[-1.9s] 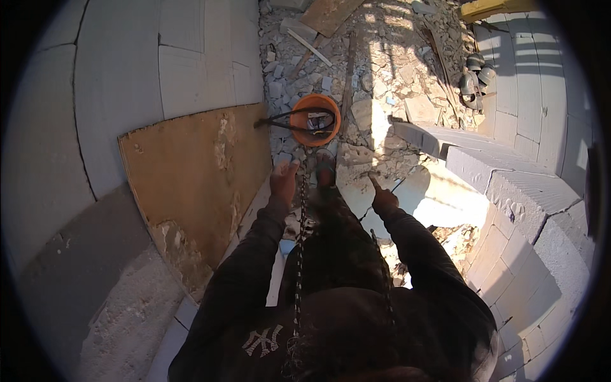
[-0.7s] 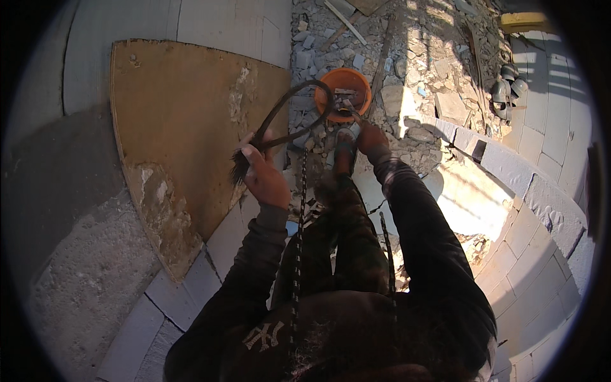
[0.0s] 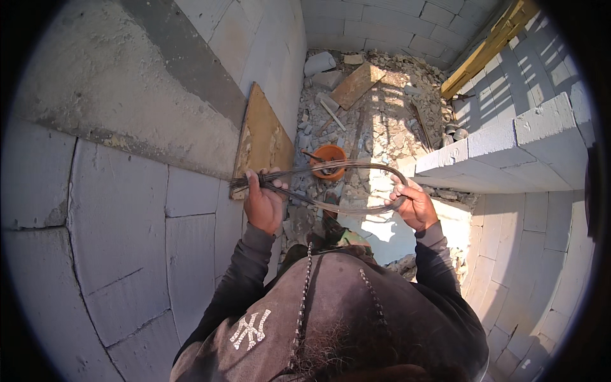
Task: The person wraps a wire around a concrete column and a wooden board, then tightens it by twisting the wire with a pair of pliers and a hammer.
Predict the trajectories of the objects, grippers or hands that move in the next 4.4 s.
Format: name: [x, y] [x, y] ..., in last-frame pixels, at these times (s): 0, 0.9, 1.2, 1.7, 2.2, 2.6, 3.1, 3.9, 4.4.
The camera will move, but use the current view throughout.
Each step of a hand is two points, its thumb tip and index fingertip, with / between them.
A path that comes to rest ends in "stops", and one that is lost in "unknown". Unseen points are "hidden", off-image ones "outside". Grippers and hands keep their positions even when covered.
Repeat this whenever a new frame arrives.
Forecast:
looped bundle of dark tie wire: [320, 185] [331, 165] [332, 166] [324, 177] [300, 217] [298, 244] [311, 241] stops
thin length of tie wire: hidden hidden hidden [354, 202] [349, 159] [364, 209] [344, 188] [339, 190] [341, 175]
left hand: [247, 172]/[263, 171] [309, 115]/[324, 121] [304, 130]/[322, 140] [296, 150]/[312, 158] [276, 190]/[301, 196] [279, 217]/[301, 226] [300, 236]/[316, 237] [302, 233]/[315, 237] [300, 230]/[314, 235]
right hand: [403, 182]/[393, 175] [369, 244]/[373, 205] [369, 230]/[375, 199] [374, 209]/[373, 205] [354, 161]/[359, 159] [360, 208]/[361, 209] [337, 198]/[339, 199] [331, 197]/[336, 197] [337, 174]/[340, 173]

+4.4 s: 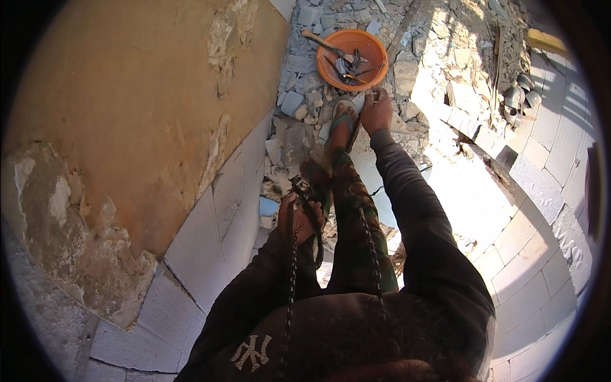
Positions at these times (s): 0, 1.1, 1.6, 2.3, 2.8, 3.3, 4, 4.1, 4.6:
looped bundle of dark tie wire: [307, 215] [354, 130] [368, 179] [356, 187] [347, 197] [342, 129] [321, 109] [311, 107] [311, 147]
left hand: [292, 193]/[315, 203] [354, 339]/[288, 378] outside outside outside [368, 307]/[364, 322] [373, 226]/[371, 209] [359, 202]/[342, 177] [367, 238]/[373, 230]
right hand: [369, 91]/[374, 88] outside outside outside outside unknown

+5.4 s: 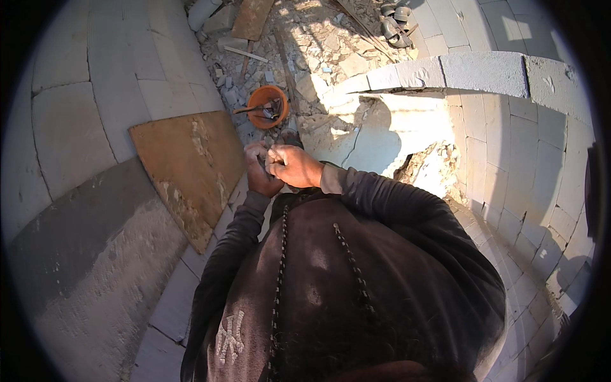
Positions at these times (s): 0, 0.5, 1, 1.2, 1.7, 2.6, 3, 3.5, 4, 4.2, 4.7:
looped bundle of dark tie wire: [264, 162] [240, 138] [223, 110] [218, 98] [236, 89] stops
thin length of tie wire: [275, 160] [332, 113] [403, 140] [407, 142] [304, 148] [203, 257] [218, 348] outside outside outside hidden
left hand: [285, 161]/[266, 153] [245, 132]/[236, 136] [192, 115]/[187, 121] [182, 113]/[178, 120] [278, 133]/[290, 140] [153, 315]/[140, 286] outside/[199, 375] [247, 373]/[235, 365] outside unknown
right hand: [272, 166]/[274, 166] [349, 110]/[355, 119] [407, 128]/[410, 140] [412, 132]/[412, 141] [308, 155]/[310, 153] [306, 230]/[303, 226] [272, 306]/[250, 292] outside outside [260, 369]/[234, 359] unknown

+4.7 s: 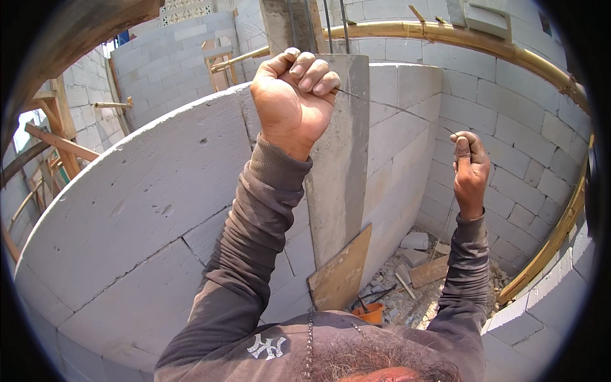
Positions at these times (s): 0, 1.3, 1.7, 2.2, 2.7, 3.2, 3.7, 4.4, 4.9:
thin length of tie wire: [393, 108] [452, 47] [377, 36] [323, 47] [307, 59] [317, 58] [325, 60] [322, 57] [361, 62]
left hand: [288, 55]/[290, 60] [247, 17]/[246, 15] [227, 58]/[218, 26] [256, 75]/[237, 68] [244, 61]/[246, 62] [242, 67]/[238, 68] [256, 72]/[251, 73] [253, 58]/[245, 62] [286, 65]/[280, 62]
right hand: [462, 138]/[454, 140] [456, 65]/[452, 59] [382, 36]/[377, 36] [329, 46]/[326, 50] [359, 52]/[353, 52] [374, 64]/[368, 62] [389, 70]/[381, 67] [377, 58]/[368, 57] [382, 64]/[374, 63]

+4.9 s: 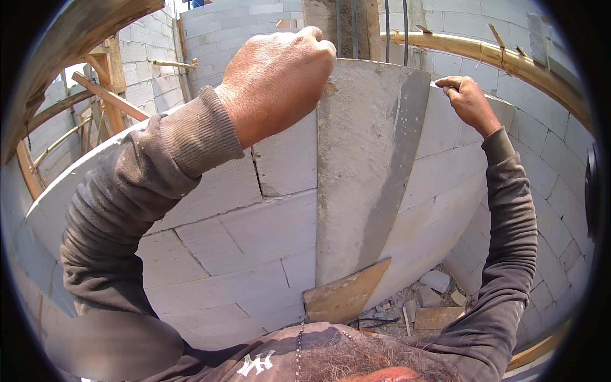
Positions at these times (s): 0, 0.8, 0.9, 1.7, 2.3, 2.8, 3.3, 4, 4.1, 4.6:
thin length of tie wire: [420, 80] [442, 94] [444, 94] [398, 87] [412, 86] [408, 80] [405, 74] stops
left hand: [315, 69]/[310, 65] [369, 75]/[372, 75] [368, 74]/[368, 75] [415, 70]/[408, 74] [427, 75]/[418, 73] [460, 75]/[463, 50] [390, 90]/[375, 82] [391, 67]/[383, 69] [377, 67]/[370, 69] [389, 56]/[384, 45]
right hand: [449, 88]/[440, 84] [457, 110]/[445, 105] [458, 109]/[446, 104] [402, 91]/[396, 85] [407, 80]/[397, 71] [399, 89]/[393, 92] [405, 78]/[396, 77] [426, 65]/[421, 72] [420, 73]/[416, 72] [419, 79]/[413, 73]

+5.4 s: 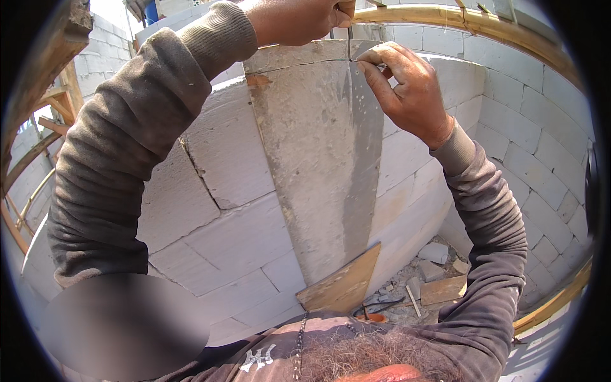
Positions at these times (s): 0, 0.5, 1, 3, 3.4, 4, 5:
thin length of tie wire: [347, 59] [343, 64] [366, 70] hidden hidden hidden hidden
left hand: [346, 17]/[342, 18] [381, 30]/[385, 26] [347, 60]/[348, 65] unknown
right hand: [363, 69]/[366, 61] [366, 63]/[359, 57] [363, 55]/[363, 61] unknown

